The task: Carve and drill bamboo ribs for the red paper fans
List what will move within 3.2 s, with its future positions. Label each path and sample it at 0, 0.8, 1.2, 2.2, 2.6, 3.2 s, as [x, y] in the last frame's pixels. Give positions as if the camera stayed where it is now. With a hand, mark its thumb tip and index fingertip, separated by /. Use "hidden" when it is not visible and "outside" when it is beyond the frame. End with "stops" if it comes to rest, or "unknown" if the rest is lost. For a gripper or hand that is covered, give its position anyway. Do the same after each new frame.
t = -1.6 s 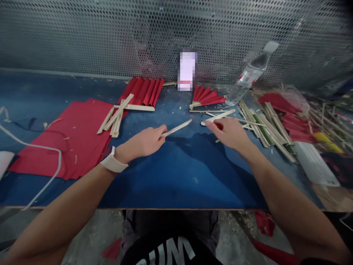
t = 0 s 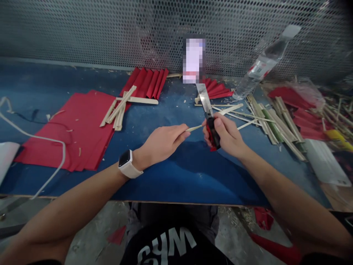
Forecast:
flat bamboo strip: [189, 130] [190, 130] [191, 130] [190, 131] [195, 122] [197, 127]
red and black utility knife: [210, 122] [208, 146] [208, 145] [210, 145] [214, 117] [212, 104]
left hand: [188, 132]/[184, 137] [193, 133]/[193, 141] [191, 135]/[192, 141] [191, 134]/[194, 134] [200, 125]/[204, 124] [212, 69]/[188, 87]
right hand: [214, 119]/[203, 126] [203, 129]/[188, 127] [204, 126]/[186, 124] [201, 126]/[186, 125] [213, 121]/[210, 139] [220, 107]/[229, 122]

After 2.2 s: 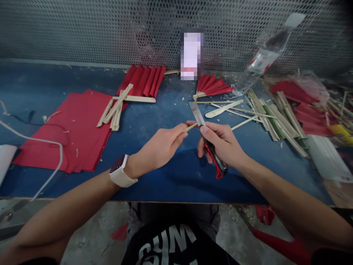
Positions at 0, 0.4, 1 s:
flat bamboo strip: [188, 130] [191, 120] [193, 126]
red and black utility knife: [208, 144] [211, 115] [209, 101]
left hand: [188, 132]/[192, 133] [196, 123]/[201, 122] [206, 63]/[183, 83]
right hand: [199, 124]/[184, 123] [210, 119]/[208, 138] [217, 104]/[227, 120]

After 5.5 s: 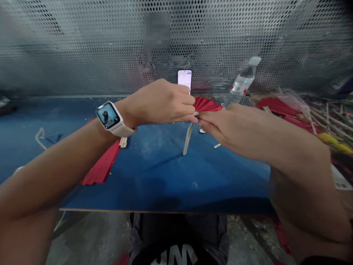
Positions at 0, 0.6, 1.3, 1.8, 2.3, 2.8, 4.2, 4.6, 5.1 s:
red and black utility knife: [199, 118] [196, 115] [193, 118] [192, 116] [191, 117] [191, 118] [191, 120] stops
left hand: [197, 121]/[178, 116] [193, 120]/[176, 119] [184, 118]/[171, 118] [186, 118]/[172, 119] [182, 118]/[171, 119] [184, 119]/[172, 120] [185, 122]/[172, 121] [184, 121]/[172, 120] [182, 122]/[171, 123]
right hand: [202, 124]/[211, 134] [200, 121]/[210, 130] [199, 123]/[208, 130] [197, 121]/[206, 128] [195, 124]/[204, 131] [196, 124]/[204, 132] [196, 125]/[202, 132] stops

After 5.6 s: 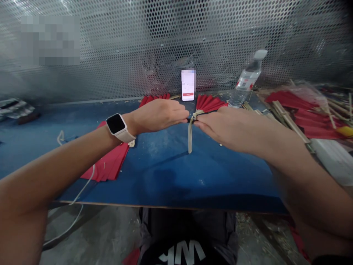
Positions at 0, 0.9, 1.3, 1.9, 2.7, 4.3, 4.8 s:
red and black utility knife: [194, 121] [193, 125] [196, 126] [193, 128] [198, 131] [194, 137] [196, 138]
left hand: [187, 122]/[177, 124] [187, 126]/[176, 127] [191, 129]/[181, 129] [188, 131]/[177, 131] [191, 134]/[185, 133] unknown
right hand: [198, 126]/[205, 132] [198, 129]/[204, 134] [204, 132]/[207, 136] [199, 132]/[204, 135] [204, 137]/[205, 138] [199, 141]/[201, 143] [199, 142]/[201, 145]

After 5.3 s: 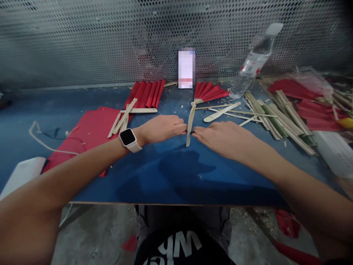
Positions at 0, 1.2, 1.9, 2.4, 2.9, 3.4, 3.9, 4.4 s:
flat bamboo strip: [190, 124] [186, 125] [192, 125] [185, 125] [188, 126] [192, 127] [209, 123] [186, 125]
red and black utility knife: [192, 132] [190, 136] [193, 136] [190, 137] [192, 138] [193, 139] [196, 140] [190, 140]
left hand: [187, 134]/[182, 132] [184, 137]/[180, 137] [187, 139]/[182, 137] [183, 140]/[180, 139] [185, 141]/[182, 139] [186, 141]/[181, 141] [189, 142]/[182, 143] [184, 142]/[184, 143]
right hand: [196, 136]/[200, 138] [194, 139]/[198, 140] [197, 139]/[199, 140] [195, 141]/[197, 141] [195, 141]/[199, 141] [196, 142]/[199, 142] [200, 144]/[198, 142] [193, 142]/[197, 143]

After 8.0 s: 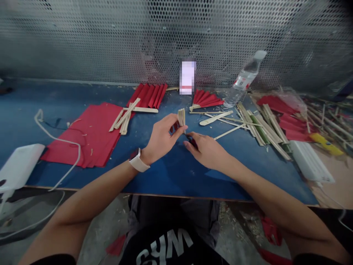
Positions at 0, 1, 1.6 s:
flat bamboo strip: [182, 121] [188, 130] [188, 130]
red and black utility knife: [191, 140] [194, 179] [194, 179]
left hand: [188, 125]/[183, 129] [193, 139]/[185, 139] [192, 139]/[184, 140]

